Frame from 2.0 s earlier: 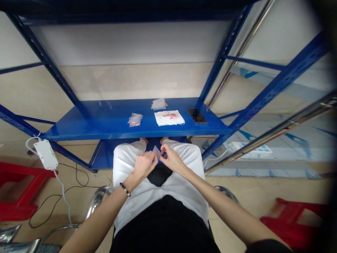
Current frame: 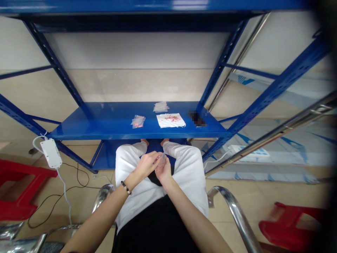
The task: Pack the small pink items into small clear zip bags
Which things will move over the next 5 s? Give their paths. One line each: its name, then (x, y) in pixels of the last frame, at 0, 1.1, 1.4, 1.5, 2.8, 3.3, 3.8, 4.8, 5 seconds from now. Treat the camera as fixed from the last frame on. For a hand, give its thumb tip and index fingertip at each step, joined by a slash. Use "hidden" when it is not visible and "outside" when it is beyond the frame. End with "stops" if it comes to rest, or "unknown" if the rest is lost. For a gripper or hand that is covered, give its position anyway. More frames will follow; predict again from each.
small clear zip bag: (162, 160) (161, 156) (162, 157) (164, 158) (156, 150) (151, 146) (150, 145) (151, 146) (151, 142)
left hand: (160, 158)/(164, 155) (158, 154)/(160, 152) (160, 157)/(162, 151) (161, 157)/(163, 152) (154, 152)/(153, 150) (150, 146)/(149, 146) (148, 144)/(148, 144) (149, 145)/(149, 145) (148, 144)/(149, 142)
right hand: (164, 156)/(161, 154) (164, 156)/(162, 154) (165, 157)/(163, 154) (165, 157)/(164, 155) (166, 152)/(170, 157) (181, 109)/(181, 108) (182, 105)/(177, 103) (175, 102)/(169, 107) (175, 101)/(171, 101)

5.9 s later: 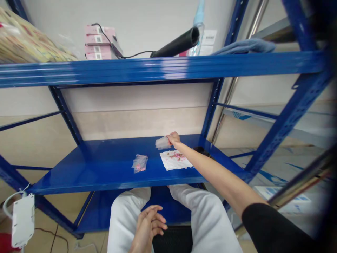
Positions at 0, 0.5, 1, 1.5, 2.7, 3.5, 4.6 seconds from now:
small clear zip bag: hidden (139, 164) (137, 162) (142, 183) (175, 222) (170, 224) (169, 227)
left hand: (157, 205)/(161, 208) (155, 209)/(155, 214) (150, 205)/(150, 210) (138, 195)/(151, 196) (162, 212)/(162, 215) (176, 227)/(174, 232) (171, 229)/(170, 240)

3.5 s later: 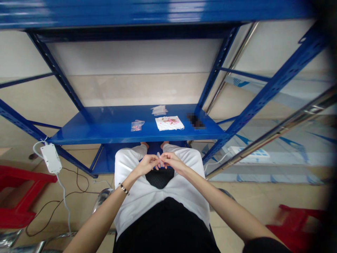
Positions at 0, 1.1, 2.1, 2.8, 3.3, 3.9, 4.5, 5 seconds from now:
small clear zip bag: (160, 160) (159, 162) (161, 154) (158, 155) (161, 161) (161, 165) (157, 155) (149, 146)
left hand: (163, 160)/(161, 164) (160, 163)/(159, 168) (152, 152)/(154, 152) (154, 153)/(154, 154) (157, 159)/(158, 159) (159, 162)/(163, 157) (152, 153)/(153, 151) (141, 148)/(141, 146)
right hand: (160, 157)/(161, 162) (160, 162)/(161, 164) (163, 158)/(161, 151) (169, 152)/(160, 151) (168, 161)/(162, 158) (164, 163)/(161, 160) (164, 161)/(162, 158) (177, 120)/(178, 125)

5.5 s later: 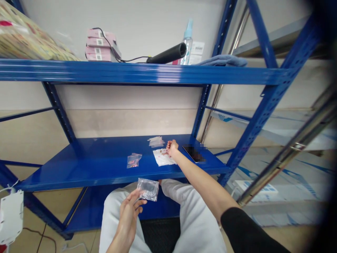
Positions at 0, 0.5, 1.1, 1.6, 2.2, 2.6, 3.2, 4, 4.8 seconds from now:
small clear zip bag: (147, 189) (147, 188) (140, 184) (142, 186) (141, 182) (157, 140) stops
small clear zip bag: hidden hidden hidden hidden hidden (137, 157) (137, 157) (136, 157) (145, 175)
left hand: (139, 191)/(139, 189) (139, 190)/(139, 188) (134, 188)/(134, 185) (135, 191)/(135, 187) (136, 191)/(133, 189) (140, 192)/(137, 188) (141, 194)/(140, 192) (144, 208)/(137, 210) (145, 204)/(140, 205)
right hand: (173, 140)/(171, 141) (168, 138)/(164, 142) (149, 153)/(150, 152) (150, 157)/(151, 157) (150, 174)/(148, 164) (163, 139)/(164, 132) (165, 135)/(165, 132) (142, 157)/(140, 153) (153, 173)/(150, 168)

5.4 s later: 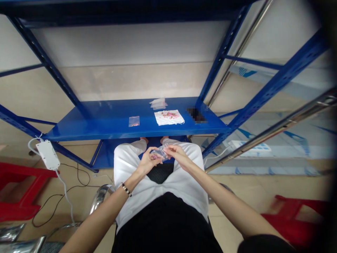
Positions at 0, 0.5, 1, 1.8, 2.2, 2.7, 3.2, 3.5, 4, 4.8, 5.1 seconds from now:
small clear zip bag: (160, 153) (162, 152) (166, 150) (159, 161) (159, 164) (159, 163) (158, 159) (158, 156) (160, 148) (159, 150) (160, 153)
left hand: (164, 158)/(158, 150) (160, 155)/(158, 153) (155, 150)/(155, 152) (160, 155)/(159, 158) (161, 159)/(159, 161) (157, 161)/(158, 163) (154, 159)/(155, 161) (155, 157)/(154, 159) (156, 152)/(156, 152) stops
right hand: (164, 149)/(164, 151) (167, 148)/(167, 150) (165, 152)/(166, 155) (157, 160)/(161, 163) (159, 159)/(162, 164) (161, 159)/(160, 163) (163, 157)/(163, 160) (165, 154)/(165, 157) (168, 146)/(168, 149) (171, 144)/(164, 142) (170, 147)/(162, 146)

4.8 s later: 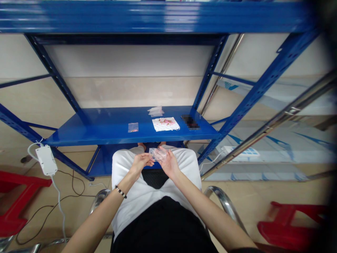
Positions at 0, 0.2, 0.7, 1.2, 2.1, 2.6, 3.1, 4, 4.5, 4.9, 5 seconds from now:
small clear zip bag: (157, 154) (157, 157) (156, 161) (156, 165) (153, 165) (144, 150) (145, 150) (145, 150) (142, 148) (144, 135) (148, 124)
left hand: (153, 156)/(152, 157) (154, 158)/(153, 158) (153, 159)/(156, 159) (154, 161)/(156, 165) (152, 157)/(153, 160) (140, 151)/(139, 150) (140, 148)/(140, 149) (140, 148)/(139, 149) (138, 146)/(137, 147) (136, 145)/(136, 143) (135, 145)/(136, 143)
right hand: (168, 149)/(161, 147) (166, 153)/(160, 151) (163, 160)/(159, 158) (158, 163)/(156, 163) (155, 165)/(156, 166) (156, 150)/(160, 154) unknown

